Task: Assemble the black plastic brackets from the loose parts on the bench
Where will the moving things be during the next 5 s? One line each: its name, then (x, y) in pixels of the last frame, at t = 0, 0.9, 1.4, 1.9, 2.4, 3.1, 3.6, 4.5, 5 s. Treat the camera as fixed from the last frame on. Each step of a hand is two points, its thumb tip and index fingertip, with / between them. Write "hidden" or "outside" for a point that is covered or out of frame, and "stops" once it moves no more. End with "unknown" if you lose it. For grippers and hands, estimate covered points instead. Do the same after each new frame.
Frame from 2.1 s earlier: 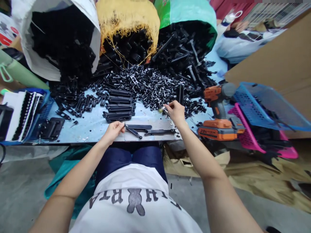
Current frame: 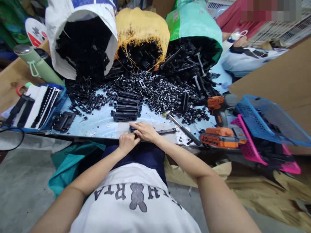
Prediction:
orange and grey cordless impact driver: (220, 111) (220, 111) (220, 111) (222, 110) (182, 95) (123, 74) (119, 82) (109, 101) (102, 112)
orange and grey battery pack: (219, 141) (219, 141) (219, 141) (219, 141) (195, 118) (149, 75) (147, 84) (142, 100) (136, 95)
stack of black plastic brackets: (127, 107) (127, 107) (127, 107) (124, 115) (122, 117) (124, 117) (122, 117) (120, 123) (117, 127)
black plastic bracket with hinged link: (136, 131) (145, 137) (146, 151) hidden hidden hidden hidden hidden hidden
long black plastic arm: (165, 131) (158, 141) hidden hidden hidden hidden hidden hidden hidden
left hand: (138, 137)/(134, 138) (149, 138)/(139, 134) (139, 162)/(144, 136) (139, 103)/(132, 98) (141, 107)/(132, 98) (144, 110)/(137, 100) (144, 111)/(136, 102) (141, 121)/(137, 112) (140, 121)/(135, 112)
right hand: (134, 133)/(130, 125) (158, 145)/(167, 140) (145, 129)/(144, 122) (209, 111)/(214, 114) unknown

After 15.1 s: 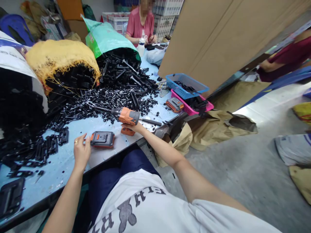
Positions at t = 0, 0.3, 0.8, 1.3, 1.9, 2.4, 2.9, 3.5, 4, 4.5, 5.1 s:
orange and grey cordless impact driver: (126, 117) (127, 117) (127, 117) (127, 118) (125, 120) (122, 119) (127, 120) (122, 122) (131, 120) (127, 121) (140, 110)
orange and grey battery pack: (175, 105) (175, 105) (175, 105) (174, 105) (174, 105) (172, 104) (163, 102) (162, 116) (115, 141) stops
left hand: (89, 138)/(88, 133) (94, 138)/(90, 133) (109, 128)/(103, 117) (126, 122)/(124, 109) (119, 119)/(123, 110) (121, 120)/(124, 110) (124, 122)/(130, 111) (115, 115)/(125, 105) (121, 115)/(127, 105) (120, 119)/(125, 108) (115, 146)/(114, 129)
right hand: (122, 125)/(122, 119) (123, 127)/(123, 121) (123, 126)/(123, 121) (175, 106)/(181, 103) (170, 107)/(182, 104) (168, 106)/(178, 104) (167, 104)/(161, 96) (162, 125)/(159, 109) (113, 141)/(117, 135) (126, 127)/(132, 112) (133, 120)/(135, 118)

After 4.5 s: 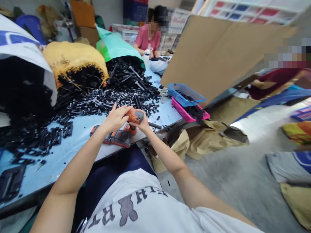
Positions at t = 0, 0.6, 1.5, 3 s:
orange and grey cordless impact driver: (134, 118) (146, 110) hidden (133, 110)
orange and grey battery pack: (101, 134) (101, 134) (101, 134) (145, 145)
orange and grey battery pack: (121, 138) (120, 137) (123, 138) (130, 128)
left hand: (126, 116)/(132, 108) (118, 142)/(118, 127) (121, 145)/(120, 127) (136, 158)/(133, 131)
right hand: (130, 125)/(137, 112) (138, 119)/(139, 118) unknown

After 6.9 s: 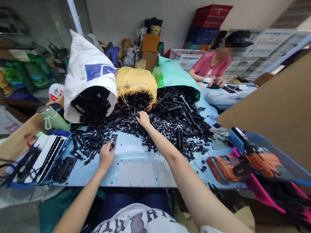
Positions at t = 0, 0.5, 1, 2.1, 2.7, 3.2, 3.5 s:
black plastic channel plate: (180, 140) (178, 134) (149, 156) (149, 172) (144, 167) (150, 171) (150, 171)
short black plastic link: (112, 146) (124, 161) (126, 161) (143, 167) (143, 173) outside hidden
left hand: (113, 146)/(112, 141) (125, 166)/(124, 157) (129, 165)/(126, 157) (143, 170)/(141, 175) (141, 176)/(141, 175) (143, 174)/(140, 165) (143, 175)/(141, 168)
right hand: (136, 118)/(137, 115) (172, 131)/(180, 127) (154, 162)/(155, 154) (148, 161)/(145, 164) (145, 174)/(142, 170) outside (268, 172)/(274, 174)

